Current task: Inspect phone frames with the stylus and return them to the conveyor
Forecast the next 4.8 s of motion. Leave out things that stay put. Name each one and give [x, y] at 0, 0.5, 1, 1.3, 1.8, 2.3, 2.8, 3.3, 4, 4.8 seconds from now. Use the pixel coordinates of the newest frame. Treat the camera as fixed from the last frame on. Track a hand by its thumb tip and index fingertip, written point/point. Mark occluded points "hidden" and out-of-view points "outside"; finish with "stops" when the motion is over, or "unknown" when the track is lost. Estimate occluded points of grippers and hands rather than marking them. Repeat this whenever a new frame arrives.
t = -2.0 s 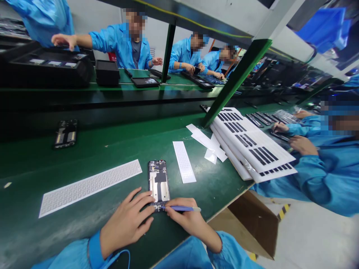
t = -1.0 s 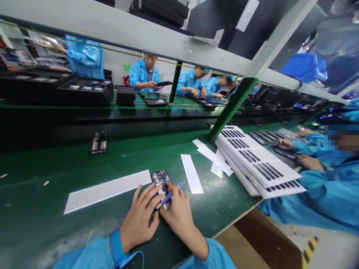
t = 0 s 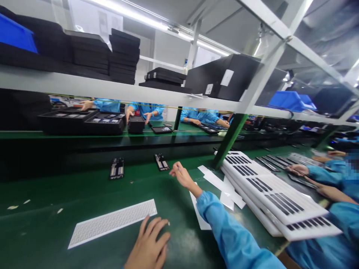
purple tweezer-style stylus: [179, 170] [216, 196] [221, 200] [221, 202] [222, 204] [221, 205] [223, 205] [224, 205] [193, 205] [202, 205]
black and silver phone frame: [117, 168] [117, 168] [127, 162] [151, 189] [183, 220] [184, 229] stops
left hand: [161, 241]/[168, 236] [144, 190]/[143, 187] [136, 164]/[129, 164] [153, 198]/[154, 197] [201, 238]/[202, 220] [209, 234]/[209, 214] [209, 234]/[209, 214] [189, 240]/[191, 222] [180, 233]/[174, 209] [178, 225]/[178, 210]
right hand: [173, 164]/[172, 168] [217, 188]/[209, 196] [212, 198]/[209, 199] [211, 201]/[211, 204] [212, 205]/[211, 206] [211, 204]/[210, 208] [213, 203]/[211, 207] [213, 202]/[211, 206] [184, 201]/[183, 206] [190, 199]/[190, 205]

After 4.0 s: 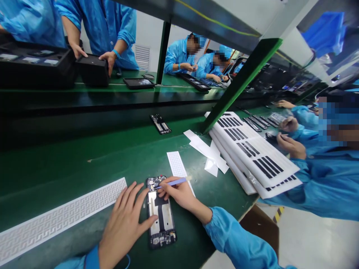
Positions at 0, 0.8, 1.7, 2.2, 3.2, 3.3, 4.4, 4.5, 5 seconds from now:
purple tweezer-style stylus: [172, 183] [183, 183] [141, 179] [142, 179] [141, 179] [144, 180] [200, 247] stops
left hand: [155, 214]/[149, 189] [153, 207]/[154, 190] [120, 216]/[121, 197] [118, 216]/[120, 198] [118, 216]/[121, 197] [118, 215]/[120, 197] outside/[165, 255] outside/[166, 256] outside/[166, 255]
right hand: [161, 183]/[160, 184] [169, 179]/[169, 182] [131, 187]/[129, 188] [130, 186]/[129, 187] [125, 187]/[128, 186] [126, 189]/[129, 187] [184, 250]/[179, 250] stops

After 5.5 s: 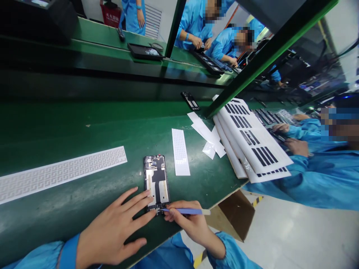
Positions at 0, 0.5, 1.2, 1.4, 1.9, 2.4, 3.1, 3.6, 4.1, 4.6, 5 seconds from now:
purple tweezer-style stylus: [186, 211] [186, 212] [187, 212] [185, 212] [184, 207] [184, 207] [184, 208] [183, 206] [182, 209] [184, 206] [175, 194]
left hand: [141, 235]/[157, 213] [143, 239]/[159, 214] [143, 240]/[154, 212] [142, 238]/[154, 212] [141, 232]/[154, 212] [140, 231]/[154, 212] [139, 229]/[158, 215] [139, 229]/[157, 215] [145, 230]/[153, 215] [140, 229]/[156, 213] [137, 222]/[145, 196]
right hand: [171, 212]/[167, 210] [171, 213]/[166, 211] [172, 212]/[168, 209] [171, 210]/[167, 210] [172, 209]/[167, 209] [171, 209]/[166, 209] [171, 210]/[166, 210] [172, 212]/[168, 203] [168, 213]/[164, 211] [173, 206]/[169, 204] [157, 197]/[170, 186]

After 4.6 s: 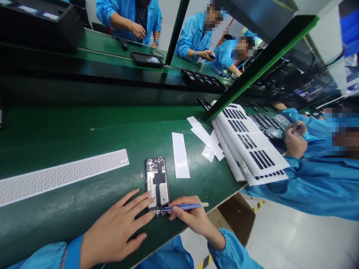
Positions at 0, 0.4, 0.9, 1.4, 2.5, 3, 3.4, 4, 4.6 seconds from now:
purple tweezer-style stylus: [185, 207] [175, 196] [163, 151] [142, 114] [163, 146] [168, 127] [192, 138] [188, 150] [186, 151]
black and silver phone frame: [157, 185] [157, 186] [154, 150] [137, 108] [152, 104] stops
black and silver phone frame: hidden outside outside outside hidden hidden hidden [138, 171] [138, 171]
left hand: [141, 230]/[157, 214] [139, 223]/[147, 197] [121, 210]/[130, 194] [128, 198]/[132, 193] [0, 91]/[30, 103] unknown
right hand: [174, 207]/[169, 205] [158, 199]/[170, 188] [152, 161]/[156, 151] [131, 121]/[138, 110] [158, 145]/[155, 142] [173, 124]/[161, 121] [185, 132]/[182, 136] [179, 147]/[177, 150] [177, 151]/[176, 153]

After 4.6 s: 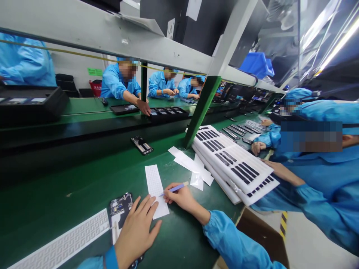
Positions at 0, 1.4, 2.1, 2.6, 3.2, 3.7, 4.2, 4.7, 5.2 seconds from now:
purple tweezer-style stylus: [174, 189] [136, 198] [132, 200] [122, 211] [118, 213] [120, 216] [128, 218] [154, 239] [153, 241]
left hand: [158, 220]/[160, 204] [116, 237]/[112, 216] [95, 251]/[95, 225] [86, 259]/[95, 241] [88, 257]/[95, 239] [87, 255]/[94, 238] [84, 257]/[92, 240] outside outside
right hand: [164, 192]/[164, 193] [121, 207]/[124, 207] [115, 206]/[120, 202] [106, 223]/[110, 224] [98, 226]/[107, 224] [101, 228]/[108, 222] [108, 232]/[115, 224] [139, 250]/[141, 247] [138, 255]/[138, 253]

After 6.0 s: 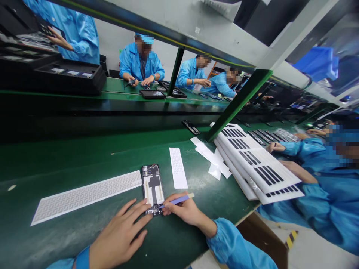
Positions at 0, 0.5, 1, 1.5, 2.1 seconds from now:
right hand: [165, 205]/[163, 206] [165, 205]/[163, 206] [165, 206]/[163, 206] [165, 204]/[164, 192] [163, 210]/[162, 209]

